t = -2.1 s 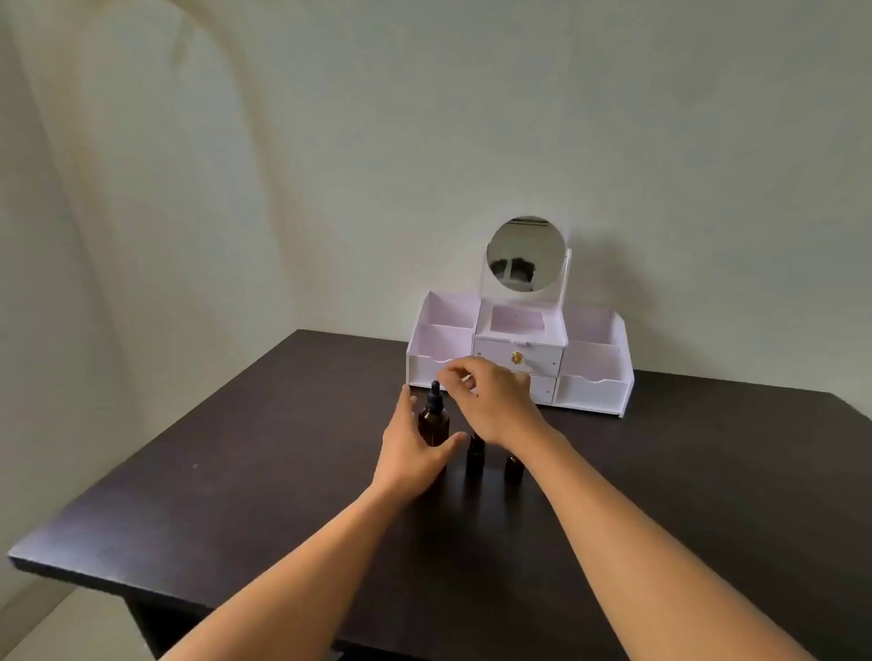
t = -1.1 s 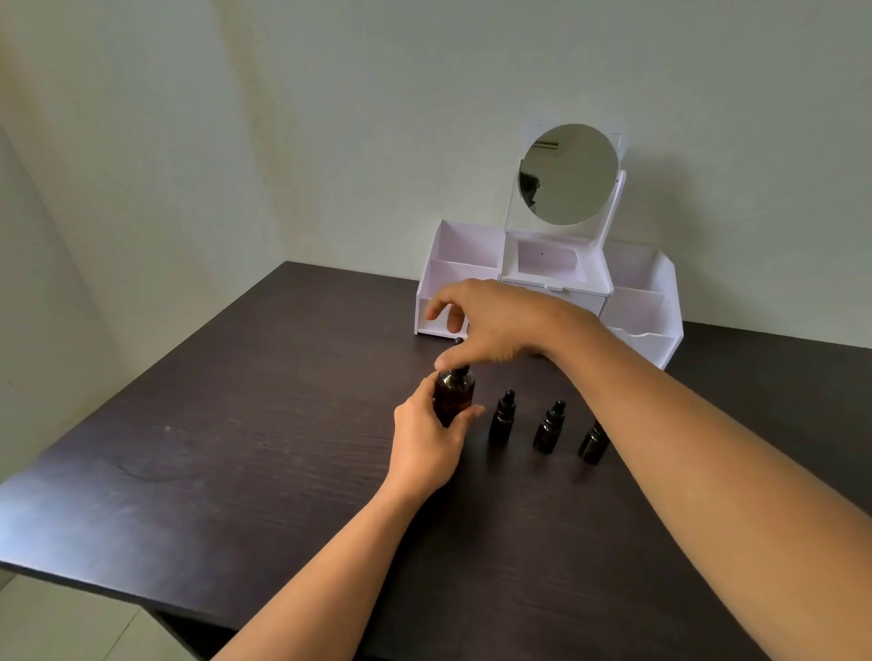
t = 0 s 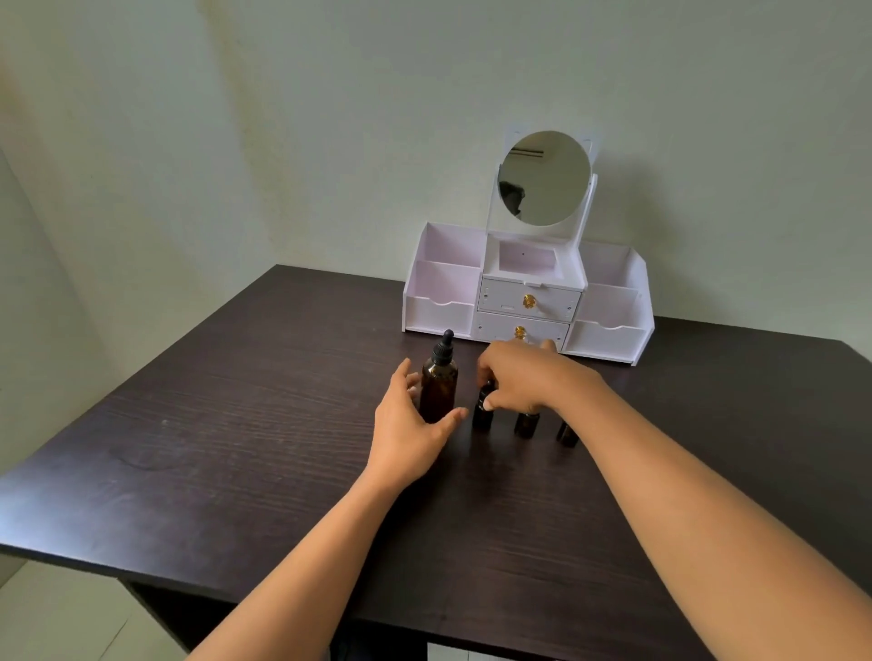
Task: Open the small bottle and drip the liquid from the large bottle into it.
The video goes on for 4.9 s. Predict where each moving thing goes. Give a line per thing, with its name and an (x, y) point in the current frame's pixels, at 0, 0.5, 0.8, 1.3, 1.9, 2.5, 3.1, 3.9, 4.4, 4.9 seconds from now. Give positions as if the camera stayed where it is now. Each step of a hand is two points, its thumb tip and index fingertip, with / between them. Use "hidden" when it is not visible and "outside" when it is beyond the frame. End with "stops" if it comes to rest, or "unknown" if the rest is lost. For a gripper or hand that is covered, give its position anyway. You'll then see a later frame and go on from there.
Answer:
small dark glass bottle: (482, 414) (435, 437) stops
small black dropper cap: (488, 391) (438, 414) (436, 416) (438, 414) (437, 411) (478, 371) (468, 410) stops
left hand: (467, 411)/(405, 357) (457, 440)/(425, 421) (449, 435)/(438, 419) stops
right hand: (480, 398)/(478, 382) (417, 412)/(446, 400) (417, 418)/(451, 410) (429, 400)/(441, 402) (429, 407)/(427, 392) (485, 371)/(483, 365) (481, 407)/(474, 389) (444, 325)/(445, 328) (442, 326)/(443, 320) (439, 327)/(443, 312)

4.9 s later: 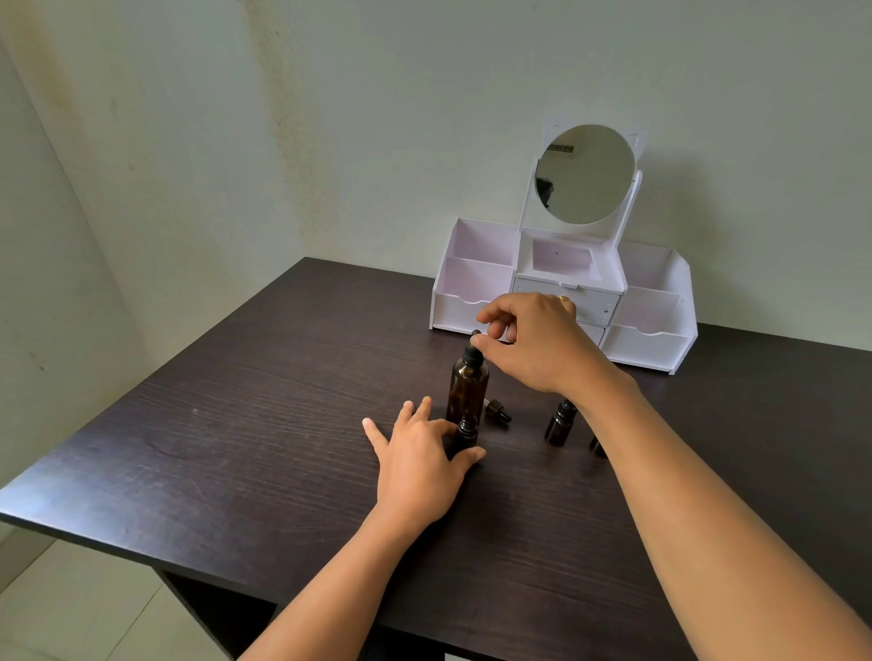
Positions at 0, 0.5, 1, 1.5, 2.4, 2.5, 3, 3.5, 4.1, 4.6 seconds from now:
large black dropper cap with glass pipette: (474, 352) (474, 349) (474, 348) (474, 348) (476, 348) (475, 350) (474, 347) (482, 309) (496, 283) (475, 338)
right hand: (472, 328)/(476, 312) (475, 323)/(474, 311) (476, 321)/(474, 324) (468, 330)/(470, 317) (475, 331)/(473, 336) (475, 333)/(473, 332) (469, 337)/(470, 328) (483, 292)/(482, 295) (501, 265)/(501, 267) (473, 325)/(473, 326)

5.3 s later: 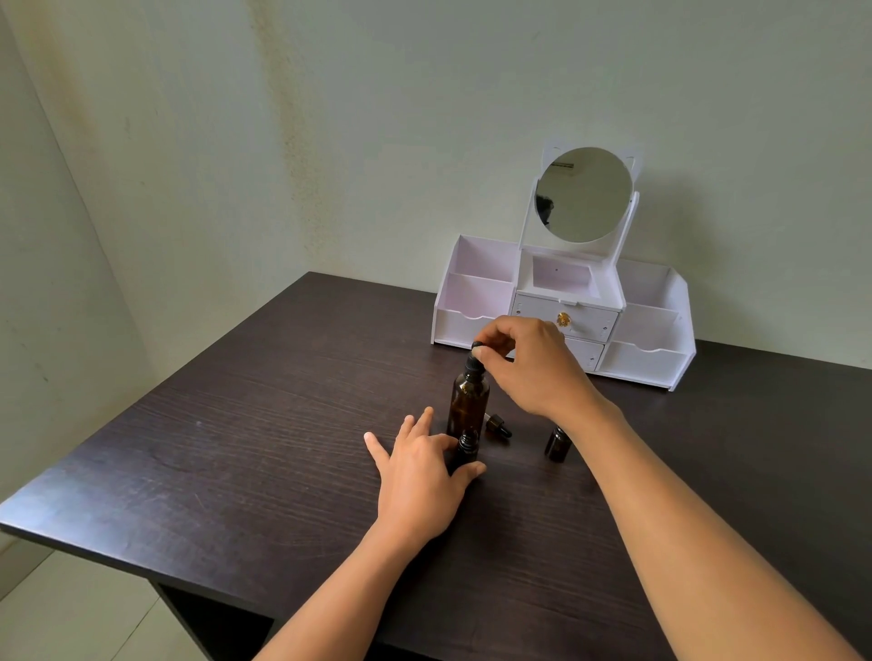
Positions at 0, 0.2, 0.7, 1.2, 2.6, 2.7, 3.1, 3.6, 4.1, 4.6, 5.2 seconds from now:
large black dropper cap with glass pipette: (476, 361) (475, 362) (474, 361) (503, 301) (490, 376) (488, 380) (488, 378) (487, 382) (513, 311) (483, 339) (481, 353)
right hand: (474, 348)/(470, 344) (474, 347)/(469, 342) (469, 347)/(468, 346) (511, 282)/(509, 283) (494, 358)/(492, 360) (494, 359)/(493, 366) (490, 362)/(487, 344) (481, 373)/(486, 363) (510, 304)/(522, 284) (491, 328)/(483, 319) (484, 337)/(478, 331)

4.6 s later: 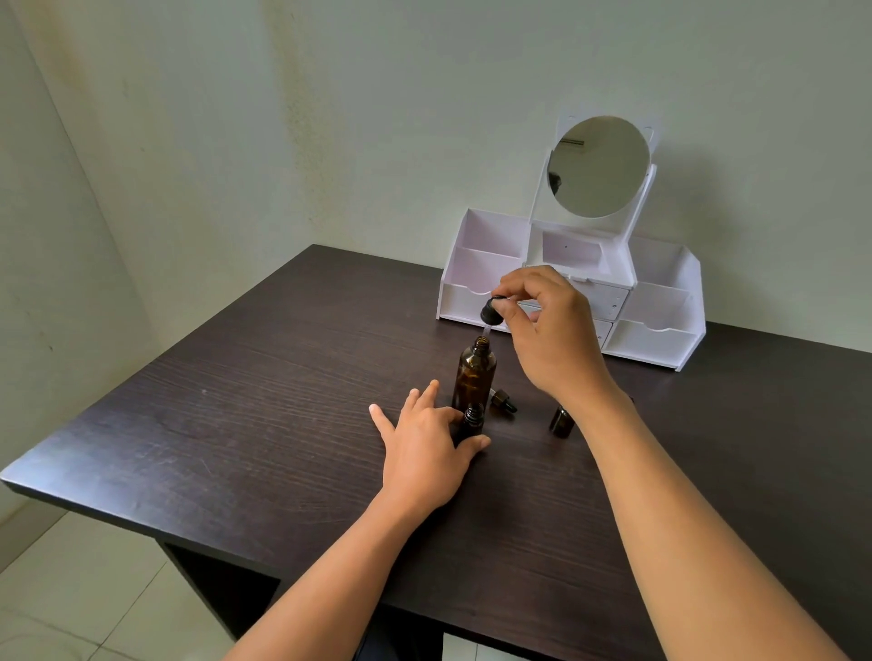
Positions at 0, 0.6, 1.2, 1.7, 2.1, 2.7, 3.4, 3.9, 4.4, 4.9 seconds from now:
large black dropper cap with glass pipette: (492, 312) (488, 326) (484, 340) (482, 340) (492, 306) (524, 293) (504, 343) (498, 348) (495, 349) (528, 285)
right hand: (500, 300)/(492, 291) (493, 310)/(486, 304) (485, 324)/(481, 310) (481, 325)/(482, 311) (498, 289)/(494, 285) (534, 274)/(530, 266) (509, 328)/(509, 314) (498, 340)/(500, 324) (488, 348)/(495, 335) (526, 283)/(542, 264)

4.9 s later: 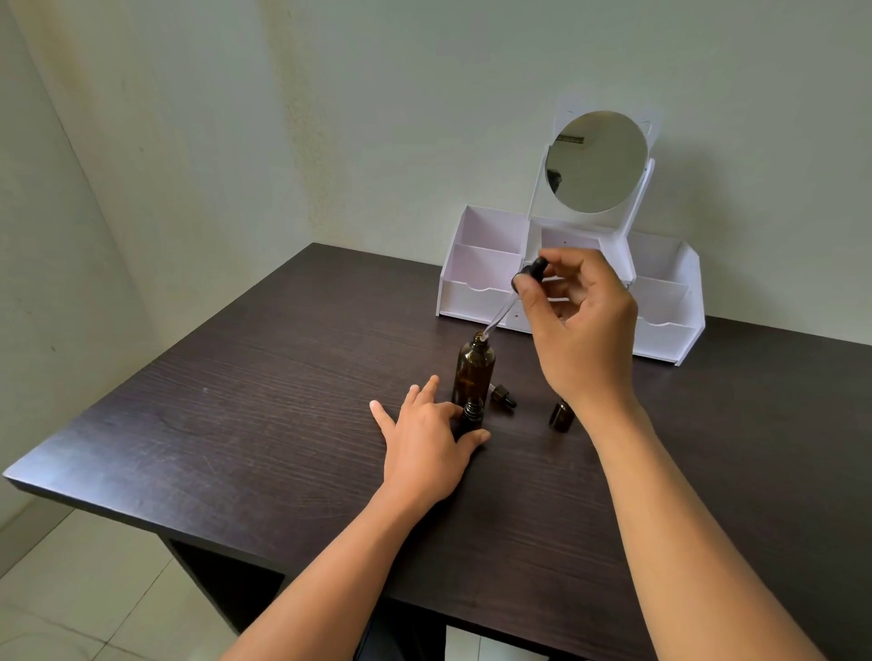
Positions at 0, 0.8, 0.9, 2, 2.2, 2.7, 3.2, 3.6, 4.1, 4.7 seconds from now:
large black dropper cap with glass pipette: (526, 279) (486, 310) (486, 314) (481, 335) (480, 334) (486, 309) (532, 278) (511, 329) (508, 340) (505, 339)
right hand: (524, 277)/(540, 258) (492, 301)/(489, 292) (492, 302)/(489, 296) (484, 313)/(482, 312) (476, 317)/(484, 300) (489, 294)/(489, 292) (544, 260)/(547, 247) (515, 314)/(518, 304) (508, 322)/(511, 319) (508, 320)/(511, 329)

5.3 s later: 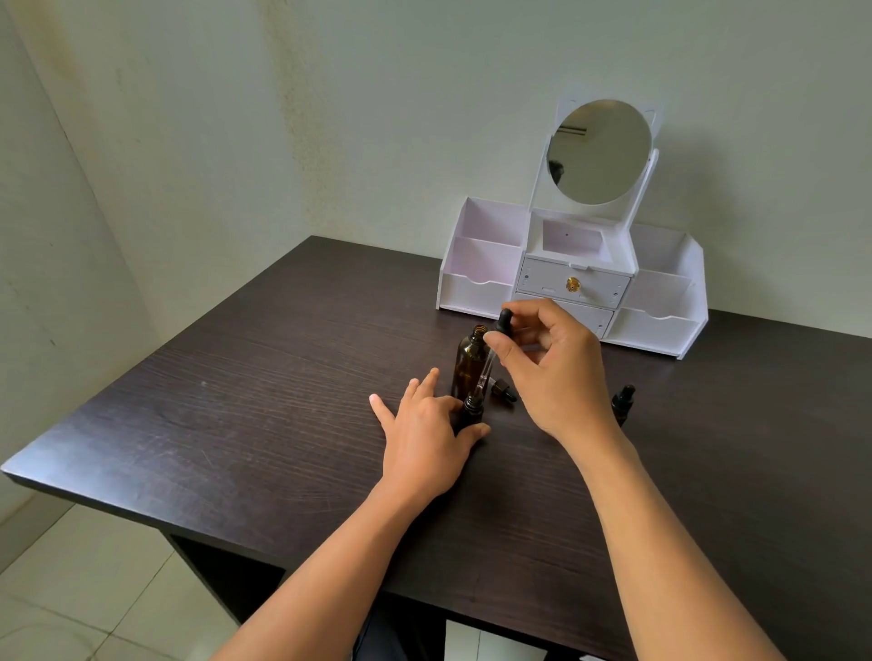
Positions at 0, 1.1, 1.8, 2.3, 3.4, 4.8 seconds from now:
large black dropper cap with glass pipette: (499, 338) (500, 289) (486, 301) (486, 310) (478, 327) (506, 321)
right hand: (490, 334)/(498, 311) (509, 275)/(509, 261) (490, 287)/(489, 278) (489, 291)/(489, 286) (473, 314)/(476, 307) (509, 300)/(510, 297)

